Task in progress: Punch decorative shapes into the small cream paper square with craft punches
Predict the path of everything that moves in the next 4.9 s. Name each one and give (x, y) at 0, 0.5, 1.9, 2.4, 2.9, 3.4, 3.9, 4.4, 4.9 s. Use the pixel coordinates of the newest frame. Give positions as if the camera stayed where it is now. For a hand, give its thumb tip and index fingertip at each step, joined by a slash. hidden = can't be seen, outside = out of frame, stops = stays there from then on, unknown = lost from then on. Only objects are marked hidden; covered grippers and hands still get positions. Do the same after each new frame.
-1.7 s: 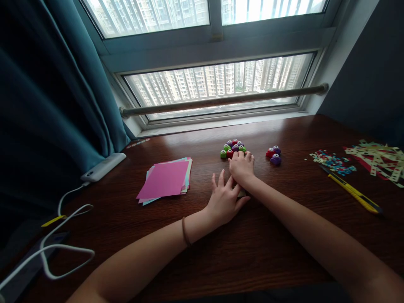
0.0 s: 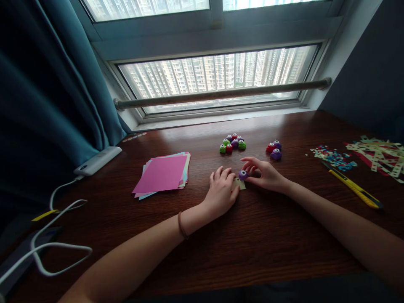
small cream paper square: (240, 183) (237, 188) (234, 168) (229, 174) (229, 175) (238, 180) stops
purple craft punch: (243, 175) (241, 177) (247, 164) (244, 170) (245, 167) (241, 166) (236, 171) stops
left hand: (238, 186)/(237, 178) (234, 181)/(233, 184) (233, 173)/(223, 163) (237, 178)/(236, 177) (238, 180)/(235, 179) (241, 180)/(231, 167) (239, 179)/(238, 169) stops
right hand: (246, 179)/(241, 161) (245, 181)/(239, 163) (246, 168)/(250, 156) (242, 174)/(248, 161) (246, 168)/(250, 157) (247, 170)/(243, 160) (244, 175)/(237, 166) (245, 173)/(241, 172) (245, 173)/(242, 174)

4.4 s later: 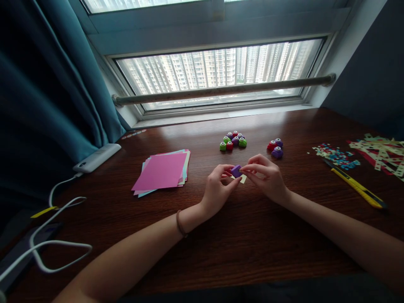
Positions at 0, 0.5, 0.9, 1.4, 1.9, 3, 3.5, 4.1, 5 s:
right hand: (245, 172)/(242, 171) (246, 172)/(243, 173) (247, 174)/(241, 173) (247, 174)/(244, 175) (248, 174)/(244, 174) (248, 175)/(245, 176) (249, 172)/(247, 175) (248, 175)/(244, 177) (312, 127)/(316, 130)

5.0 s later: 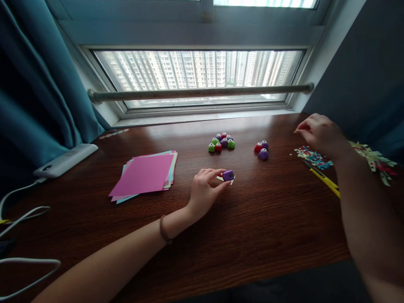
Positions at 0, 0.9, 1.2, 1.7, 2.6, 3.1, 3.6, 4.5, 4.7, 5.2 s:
small cream paper square: (225, 180) (225, 180) (225, 180) (224, 177) (223, 179) (223, 178) (221, 178) (219, 172) (219, 173) (220, 175)
purple craft punch: (228, 175) (228, 176) (230, 172) (254, 154) (254, 151) stops
green craft punch: (231, 144) (231, 144) (231, 144) (231, 144) (231, 144) (231, 145) (238, 168) (235, 171) stops
left hand: (228, 182)/(227, 172) (227, 182)/(226, 173) (227, 184)/(228, 168) (232, 192)/(231, 189) (232, 191)/(234, 184) (224, 178)/(218, 173) (221, 179)/(216, 177) (223, 176)/(217, 175) (224, 176)/(217, 174) (225, 179)/(218, 175)
right hand: (293, 131)/(297, 133) (234, 179)/(226, 168) (235, 177)/(233, 166) (259, 157)/(255, 153) (233, 145)/(230, 138) (232, 148)/(228, 142) (240, 169)/(238, 163) (236, 176)/(239, 168) (238, 173)/(239, 166) (239, 173)/(236, 168)

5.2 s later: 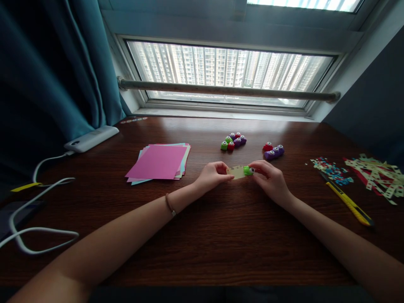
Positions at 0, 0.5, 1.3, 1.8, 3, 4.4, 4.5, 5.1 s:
small cream paper square: (237, 173) (236, 179) (235, 181) (238, 184) hidden (241, 181) stops
green craft punch: (248, 171) (243, 178) (243, 179) (243, 182) (243, 182) (244, 176) (245, 175) (252, 164)
left hand: (236, 178)/(230, 173) (236, 183)/(232, 179) (236, 184)/(232, 173) (246, 193)/(250, 172) (246, 194)/(246, 180) (238, 185)/(241, 175) stops
right hand: (252, 174)/(249, 169) (248, 181)/(243, 175) (247, 183)/(242, 172) (253, 172)/(250, 162) (230, 155)/(233, 155) (250, 181)/(246, 165) (250, 179)/(247, 164) (258, 164)/(257, 157)

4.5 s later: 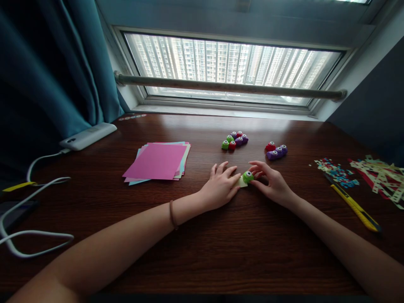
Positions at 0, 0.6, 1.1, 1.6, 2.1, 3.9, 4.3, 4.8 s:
small cream paper square: (242, 182) (242, 183) (241, 182) (238, 182) (234, 180) (234, 180) (231, 171) (240, 185)
green craft punch: (248, 177) (255, 166) (270, 159) stops
left hand: (240, 187)/(243, 176) (240, 187)/(243, 177) (239, 188)/(242, 178) (238, 187)/(240, 180) (233, 183)/(239, 177) (235, 184)/(234, 177) (234, 175)/(233, 170) (238, 180)/(236, 179)
right hand: (252, 181)/(249, 165) (261, 165)/(260, 158) (267, 161)/(276, 154) (271, 159)/(276, 153) (244, 183)/(244, 184) unknown

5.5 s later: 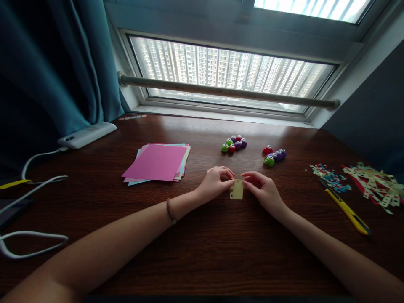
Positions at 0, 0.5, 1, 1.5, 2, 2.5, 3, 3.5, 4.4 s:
purple craft punch: (238, 145) (238, 145) (238, 144) (245, 146) (250, 174) (245, 178) (245, 178) (241, 181) (242, 183)
right hand: (243, 183)/(242, 177) (246, 163)/(245, 161) (241, 148)/(237, 141) (245, 146)/(244, 143) (247, 175)/(245, 169) (243, 181)/(243, 177) (242, 182)/(243, 177) (241, 188)/(240, 178) (239, 187)/(243, 183)

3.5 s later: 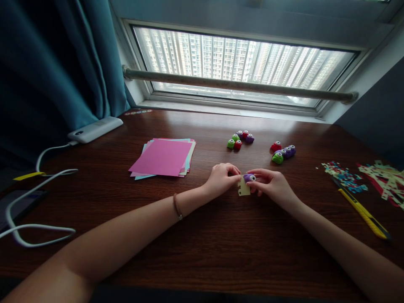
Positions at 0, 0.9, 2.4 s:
left hand: (241, 177)/(239, 180) (245, 184)/(241, 180) (254, 195)/(254, 182)
right hand: (248, 185)/(247, 174) (246, 184)/(249, 180) (234, 155)/(238, 155)

